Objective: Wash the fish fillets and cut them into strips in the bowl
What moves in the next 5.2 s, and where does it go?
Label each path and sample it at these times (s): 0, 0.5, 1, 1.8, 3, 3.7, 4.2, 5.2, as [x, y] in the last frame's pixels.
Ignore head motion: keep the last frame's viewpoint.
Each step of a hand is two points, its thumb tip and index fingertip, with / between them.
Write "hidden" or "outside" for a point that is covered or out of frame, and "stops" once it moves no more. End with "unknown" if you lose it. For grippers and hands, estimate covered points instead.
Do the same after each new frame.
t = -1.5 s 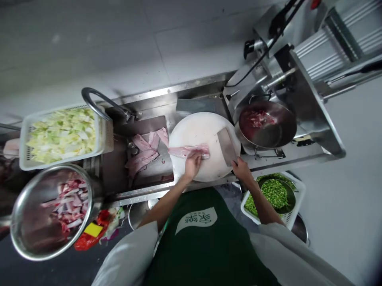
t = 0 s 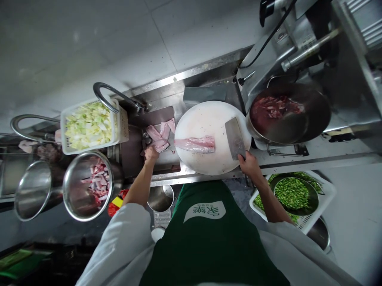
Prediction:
steel cleaver: [235, 138] [236, 140] [236, 139] [236, 140] [217, 138] [223, 145] [198, 131] [219, 166]
long pink fish fillet: [196, 145] [196, 145] [196, 145] [201, 144] [208, 143] [210, 142] [203, 143] [213, 140]
left hand: [161, 147]/[162, 145] [177, 142]/[180, 141] [181, 131]/[184, 129] [206, 146]/[201, 139] [203, 143]/[205, 145] [210, 145]/[212, 144] [185, 156]/[187, 155] [201, 148]/[200, 143]
right hand: [240, 156]/[240, 158] [240, 156]/[240, 157] [240, 156]/[240, 157] [243, 157]/[243, 158] [229, 156]/[229, 155] [233, 161]/[234, 161] [208, 149]/[210, 148] [229, 184]/[230, 181]

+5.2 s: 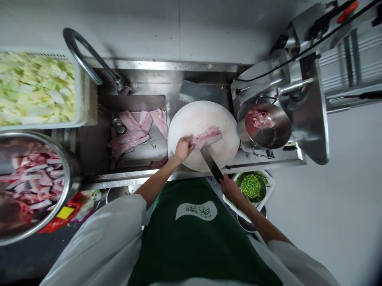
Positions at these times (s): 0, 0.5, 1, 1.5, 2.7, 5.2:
steel cleaver: [211, 163] [207, 155] [194, 147] [204, 163] [211, 176] [182, 121]
left hand: [194, 145]/[194, 140] [193, 141]/[188, 142] [187, 146]/[189, 147] [187, 146]/[188, 147] [184, 143]/[185, 144] [185, 142]/[185, 146]
right hand: [220, 179]/[219, 177] [216, 170]/[216, 170] [203, 163]/[202, 162] [216, 178]/[216, 178] [225, 195]/[224, 196] [188, 140]/[190, 139]

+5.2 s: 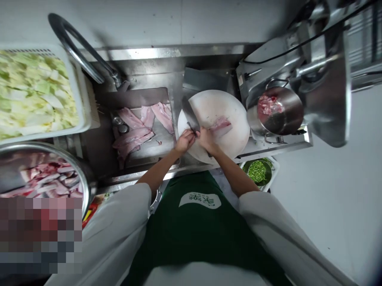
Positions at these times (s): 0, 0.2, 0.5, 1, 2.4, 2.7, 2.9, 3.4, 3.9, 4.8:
steel cleaver: [190, 115] [194, 115] [209, 98] [255, 146] [200, 146] [177, 132] [184, 128] [202, 136] [193, 128] [204, 147]
right hand: [199, 134]/[199, 133] [199, 127]/[202, 127] [211, 119]/[211, 118] [252, 163]/[250, 163] [213, 158]/[211, 157] [195, 146]/[194, 144] [198, 140]/[198, 139] [217, 150]/[216, 150] [208, 146]/[208, 146] [216, 158]/[216, 158]

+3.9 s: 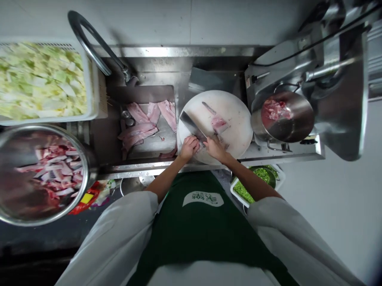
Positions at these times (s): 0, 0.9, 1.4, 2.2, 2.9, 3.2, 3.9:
steel cleaver: [193, 127] [202, 147] [206, 148] [204, 152] [255, 138] [260, 158] [192, 148]
long pink fish fillet: [219, 124] [219, 124] [219, 124] [219, 124] [219, 124] [218, 123] [169, 113]
left hand: [198, 144]/[200, 144] [197, 147]/[199, 148] [197, 148]/[199, 147] [196, 150]/[197, 150] [211, 117]/[210, 116] [226, 129]/[223, 121] [168, 108]/[163, 112]
right hand: [206, 146]/[206, 146] [213, 160]/[214, 159] [216, 159]/[216, 158] [211, 164]/[212, 164] [250, 157]/[249, 158] [255, 174]/[252, 175] [205, 164]/[205, 164]

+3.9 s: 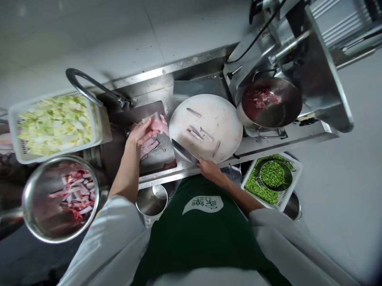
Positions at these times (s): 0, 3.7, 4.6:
steel cleaver: [184, 152] [224, 149] [169, 129]
left hand: [151, 121]/[150, 125] [198, 140]/[201, 136] [175, 140]/[169, 130]
right hand: [200, 165]/[201, 164] [219, 162]/[225, 167] [178, 150]/[180, 152]

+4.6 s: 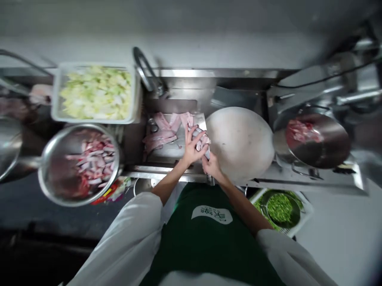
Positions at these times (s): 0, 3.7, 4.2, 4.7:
steel cleaver: [202, 131] [226, 146] stops
narrow pink fish fillet: hidden [180, 158] [176, 154] [170, 150]
left hand: [206, 145]/[203, 133] [167, 149]/[169, 148] unknown
right hand: [205, 154]/[204, 156] [220, 161]/[228, 164] [220, 159]/[231, 164] [222, 160]/[228, 163]

